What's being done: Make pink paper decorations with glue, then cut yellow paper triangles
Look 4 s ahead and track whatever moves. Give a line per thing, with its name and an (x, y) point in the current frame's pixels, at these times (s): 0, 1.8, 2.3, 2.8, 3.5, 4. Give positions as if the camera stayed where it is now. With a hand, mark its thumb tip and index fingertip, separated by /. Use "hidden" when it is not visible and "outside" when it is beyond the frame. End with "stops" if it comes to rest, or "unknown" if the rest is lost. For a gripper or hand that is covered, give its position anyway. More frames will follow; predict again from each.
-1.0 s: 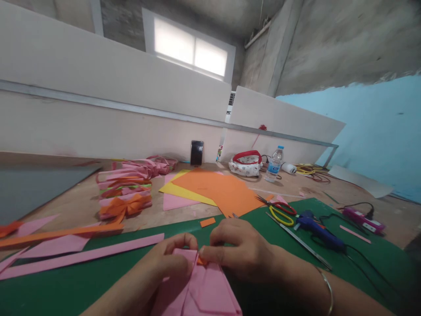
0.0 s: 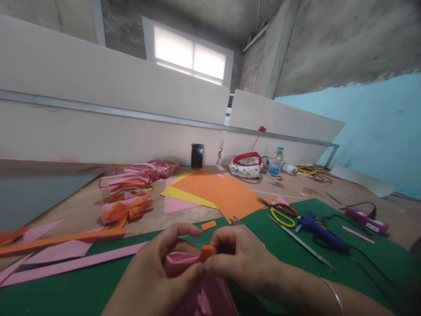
folded pink paper bag: (201, 288) (201, 277) (201, 280) (195, 267) (211, 259) (200, 228)
right hand: (203, 272)/(212, 266) (209, 256)/(221, 267) (205, 259)/(216, 271) (206, 252)/(196, 246) (223, 239)/(218, 238) (219, 218)/(216, 221)

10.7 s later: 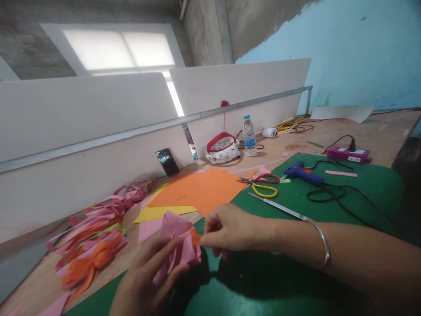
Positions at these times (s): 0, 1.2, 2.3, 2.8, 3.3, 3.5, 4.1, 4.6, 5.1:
folded pink paper bag: (179, 244) (183, 243) (187, 242) (191, 238) (193, 235) (194, 236) (172, 227) (171, 228) (183, 226)
long orange paper strip: (196, 238) (204, 246) hidden hidden hidden hidden (247, 281) (218, 288) (214, 225)
left hand: (187, 264)/(184, 243) (192, 271)/(191, 247) (195, 277)/(199, 256) (200, 271)/(198, 250) (197, 262)/(200, 248) (196, 263)/(196, 242) (190, 252)/(196, 254) (178, 255)/(182, 257) (187, 262)/(188, 279)
right hand: (205, 246)/(211, 252) (212, 255)/(215, 258) (209, 264)/(207, 256) (212, 262)/(214, 258) (208, 271)/(217, 262) (209, 259)/(218, 256) (192, 258)/(196, 267) (190, 256)/(175, 262) (181, 261)/(187, 261)

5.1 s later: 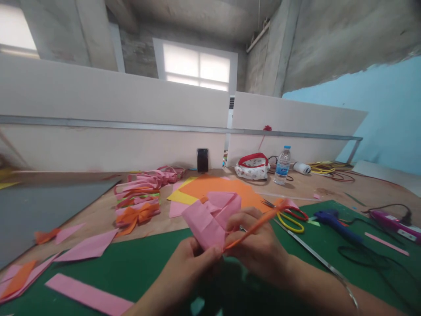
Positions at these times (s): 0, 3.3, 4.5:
folded pink paper bag: (210, 219) (197, 272) (202, 283)
long orange paper strip: (253, 228) (197, 225) (211, 241)
pink-handled thread snips: hidden (235, 233) (214, 249)
left hand: (227, 246)/(218, 263) (192, 246)/(200, 257) (198, 271)/(208, 268)
right hand: (225, 243)/(225, 246) (246, 236)/(242, 244) (210, 252)/(226, 280)

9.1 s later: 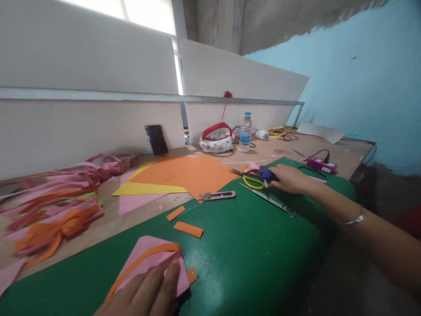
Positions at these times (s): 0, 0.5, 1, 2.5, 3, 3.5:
folded pink paper bag: hidden hidden (140, 261) (138, 259) (151, 245) (126, 245)
long orange paper strip: hidden hidden (137, 253) hidden (125, 238) (141, 226)
blue hot glue gun: (268, 176) (277, 182) stops
right hand: (269, 184)/(268, 178) (210, 245)/(204, 242) (195, 251)/(195, 256) (175, 269)/(177, 276) (160, 260)/(165, 266) (156, 263)/(146, 251)

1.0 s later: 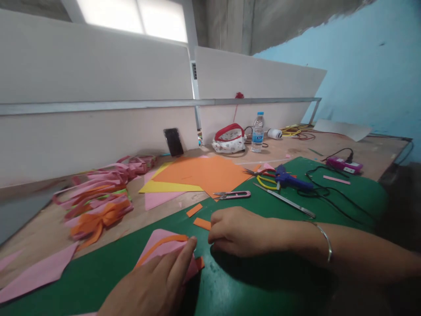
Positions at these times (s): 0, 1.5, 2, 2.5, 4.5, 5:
folded pink paper bag: (166, 250) (165, 248) (177, 235) (163, 231) (151, 264) (155, 266)
long orange paper strip: (163, 243) hidden (156, 228) (173, 216) (167, 215) (165, 214)
right hand: (214, 245)/(214, 249) (197, 259)/(198, 266) (186, 249)/(190, 255) (188, 248)/(178, 238) (181, 254)/(186, 262) (175, 259)/(185, 262)

